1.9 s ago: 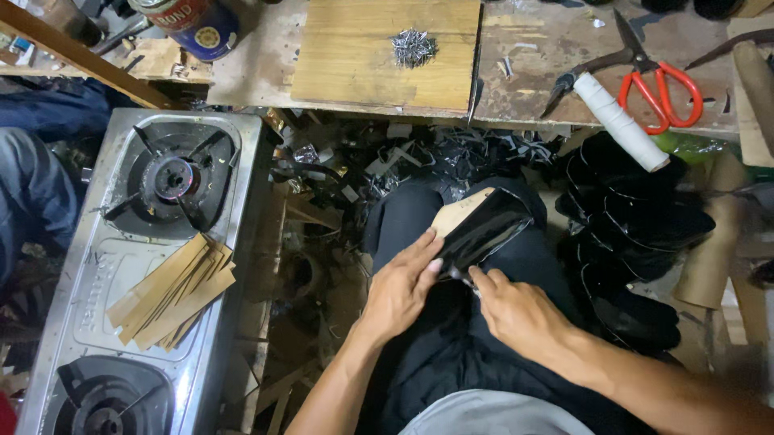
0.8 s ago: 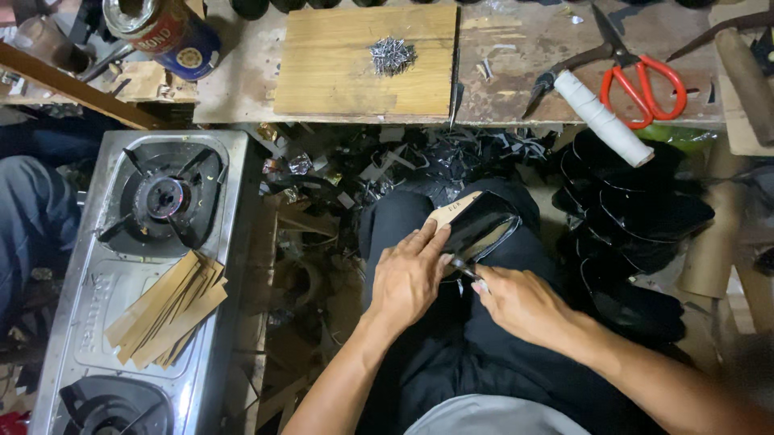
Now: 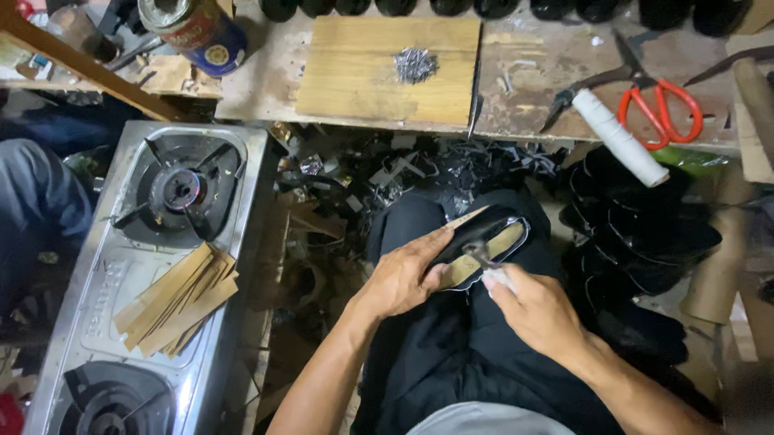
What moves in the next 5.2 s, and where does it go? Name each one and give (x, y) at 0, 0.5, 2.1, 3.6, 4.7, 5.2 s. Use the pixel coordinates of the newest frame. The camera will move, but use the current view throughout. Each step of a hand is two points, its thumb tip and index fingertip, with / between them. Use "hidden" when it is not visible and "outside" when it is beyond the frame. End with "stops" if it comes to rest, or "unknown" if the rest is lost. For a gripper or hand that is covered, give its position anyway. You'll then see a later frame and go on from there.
black shoe on wooden last: (474, 245) (476, 245) (456, 251) (478, 242) stops
metal pincers with white-wrapped handles: (491, 268) (475, 275) hidden (474, 295) (506, 273) (515, 281)
right hand: (490, 283)/(495, 277) (480, 289)/(494, 290) (496, 300)/(499, 302) (477, 310)/(477, 277) (500, 287)/(499, 267) (517, 295)/(524, 296)

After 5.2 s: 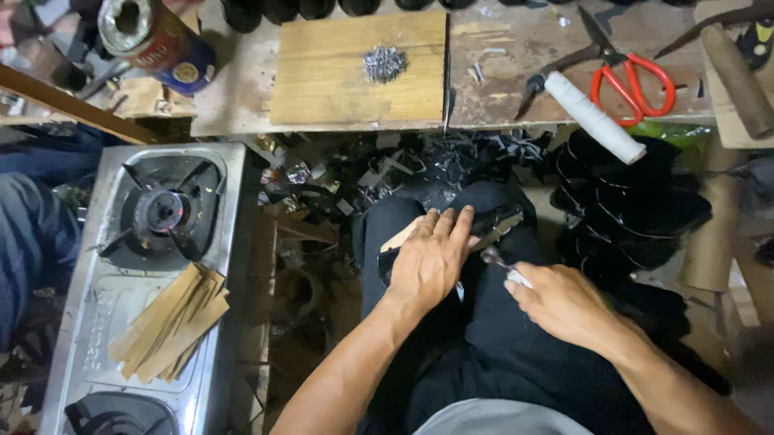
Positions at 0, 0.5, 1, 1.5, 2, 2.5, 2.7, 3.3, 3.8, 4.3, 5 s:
black shoe on wooden last: (469, 232) (471, 228) (467, 224) (459, 226) (470, 238) (463, 233) (466, 231) (465, 233) (463, 231) (459, 226) (459, 274)
metal pincers with white-wrapped handles: (508, 271) (519, 254) (499, 235) (505, 228) (467, 312) (452, 291) (477, 278) (499, 274) (489, 252) (495, 236) (536, 298)
left hand: (473, 242)/(464, 206) (462, 242)/(464, 194) (460, 236)/(459, 194) (394, 243)/(400, 226) (427, 290)/(430, 261) (401, 269)/(404, 246) (404, 267)/(407, 245) (401, 265)/(405, 243) (401, 261)/(404, 241) (397, 258)/(403, 236) (394, 299)/(392, 236)
right hand: (511, 284)/(518, 285) (499, 261)/(504, 258) (494, 245)/(506, 252) (499, 241)/(505, 246) (473, 320)/(455, 312) (461, 303)/(461, 294) (462, 287)/(464, 281) (477, 274)/(477, 269) (487, 262)/(491, 256) (499, 246)/(505, 253) (521, 350)/(513, 285)

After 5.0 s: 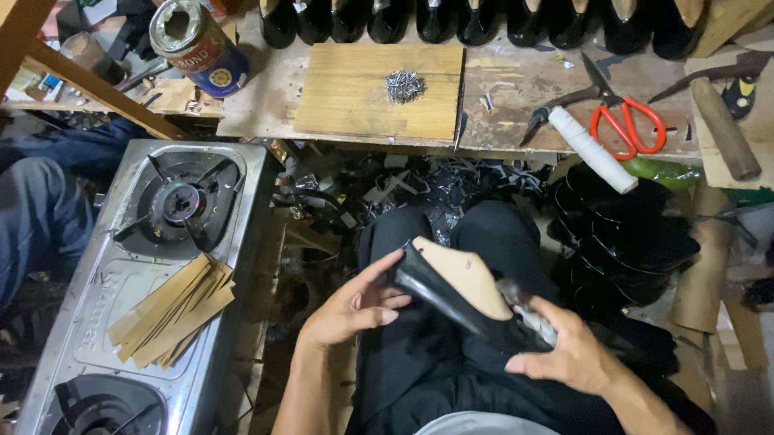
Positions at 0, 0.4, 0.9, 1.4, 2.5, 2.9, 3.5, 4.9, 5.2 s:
black shoe on wooden last: (457, 290) (443, 290) (245, 195) (210, 197) (480, 324) (478, 330) (482, 329) (482, 341) (485, 343)
metal pincers with white-wrapped handles: (531, 318) (504, 319) (297, 199) (256, 197) (503, 276) (500, 292) (509, 287) (501, 312) (510, 312)
left hand: (394, 306)/(396, 246) (374, 260)/(379, 232) (423, 264)/(426, 251) (380, 261)/(379, 241) (489, 289)/(473, 238) (473, 275)/(473, 249) (484, 287)/(479, 244) (483, 278)/(482, 261) (486, 281)/(483, 262)
right hand: (514, 368)/(509, 304) (483, 352)/(491, 284) (309, 246)/(289, 177) (273, 240)/(249, 179) (543, 298)/(506, 255) (509, 314)/(500, 271) (533, 315)/(513, 265) (500, 330)/(508, 284) (513, 333)/(515, 293)

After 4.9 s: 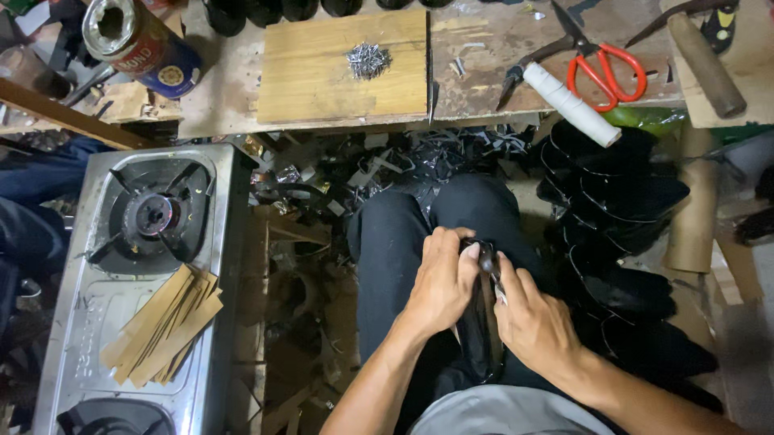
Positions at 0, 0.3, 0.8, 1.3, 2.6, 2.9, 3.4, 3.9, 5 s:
black shoe on wooden last: (479, 314) (482, 316) (479, 318) (473, 312) (422, 261) (426, 269) (426, 272) (428, 271) (454, 230)
metal pincers with white-wrapped handles: (496, 283) (505, 281) (504, 274) (569, 307) (437, 268) (441, 287) (438, 290) (439, 299) (523, 360)
left hand: (474, 252)/(471, 235) (477, 255)/(472, 236) (466, 252)/(465, 239) (435, 232)/(456, 240) (408, 263)/(396, 233) (409, 272)/(402, 241) (412, 277)/(404, 249) (415, 281)/(408, 257) (418, 266)/(402, 229)
right hand: (497, 301)/(501, 253) (510, 302)/(508, 262) (501, 293)/(504, 285) (517, 299)/(513, 278) (447, 283)/(436, 245) (452, 299)/(440, 260) (451, 310)/(444, 274) (447, 313)/(441, 279) (514, 255)/(501, 228)

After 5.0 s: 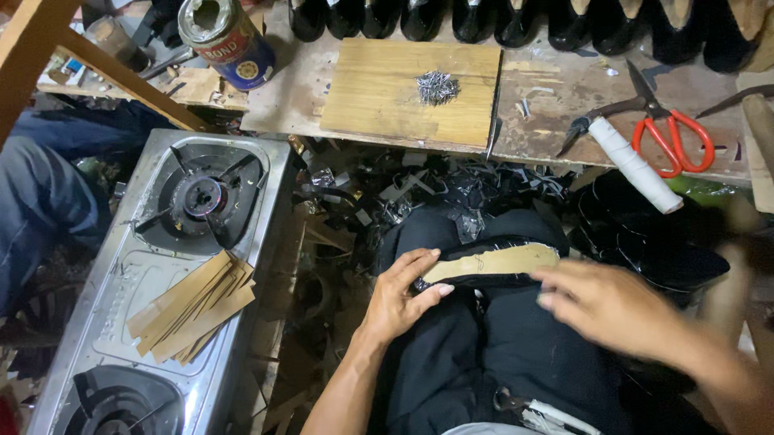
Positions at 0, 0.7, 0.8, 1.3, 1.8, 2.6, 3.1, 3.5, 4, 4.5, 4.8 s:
hammer with white-wrapped handle: (624, 155) (599, 161) (589, 235) (522, 342) (470, 318) (523, 293) (563, 303) (595, 307) (720, 323) (594, 293) (680, 208)
left hand: (445, 293)/(436, 254) (446, 294)/(436, 255) (446, 296)/(426, 251) (447, 299)/(421, 253) (448, 301)/(427, 259) (452, 303)/(437, 252) (473, 304)/(459, 249) (468, 306)/(455, 251) (468, 308)/(456, 251) (467, 305)/(456, 247) (447, 309)/(440, 245)
right hand: (547, 301)/(536, 271) (598, 192)/(612, 163) (572, 249)/(576, 237) (486, 327)/(490, 301) (469, 328)/(467, 298) (520, 317)/(529, 300) (546, 327)/(551, 316) (564, 329)/(572, 315) (616, 316)/(618, 295) (563, 298)/(573, 287) (622, 225)/(649, 203)

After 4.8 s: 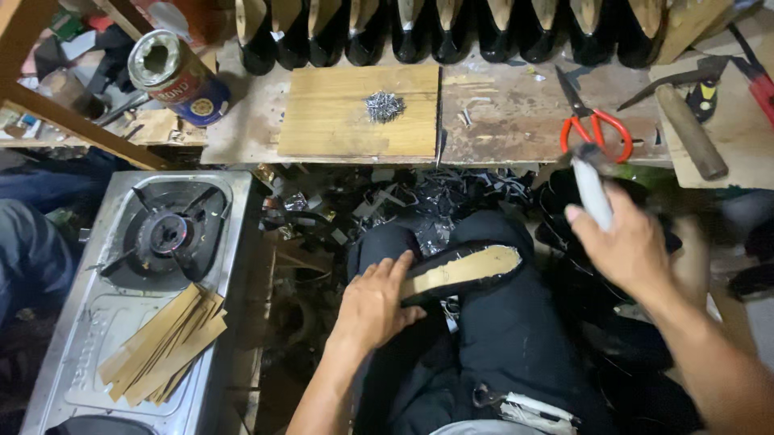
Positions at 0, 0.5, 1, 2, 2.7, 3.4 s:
black shoe on wooden last: (460, 272) (447, 266) (455, 264) (455, 295) (430, 287) (447, 294)
metal pincers with white-wrapped handles: (522, 405) (522, 405) (504, 403) (554, 306) (427, 111) (466, 107)
hammer with white-wrapped handle: (591, 193) (551, 152) stops
left hand: (421, 315)/(408, 253) (416, 306)/(383, 263) (421, 303)/(393, 251) (422, 337)/(402, 284) (405, 316)/(381, 277) (424, 327)/(418, 294)
right hand: (572, 215)/(594, 192) (538, 245)/(539, 222) (516, 420)/(504, 372) (561, 326)/(541, 296) (448, 126)/(442, 114) (456, 123)/(477, 95)

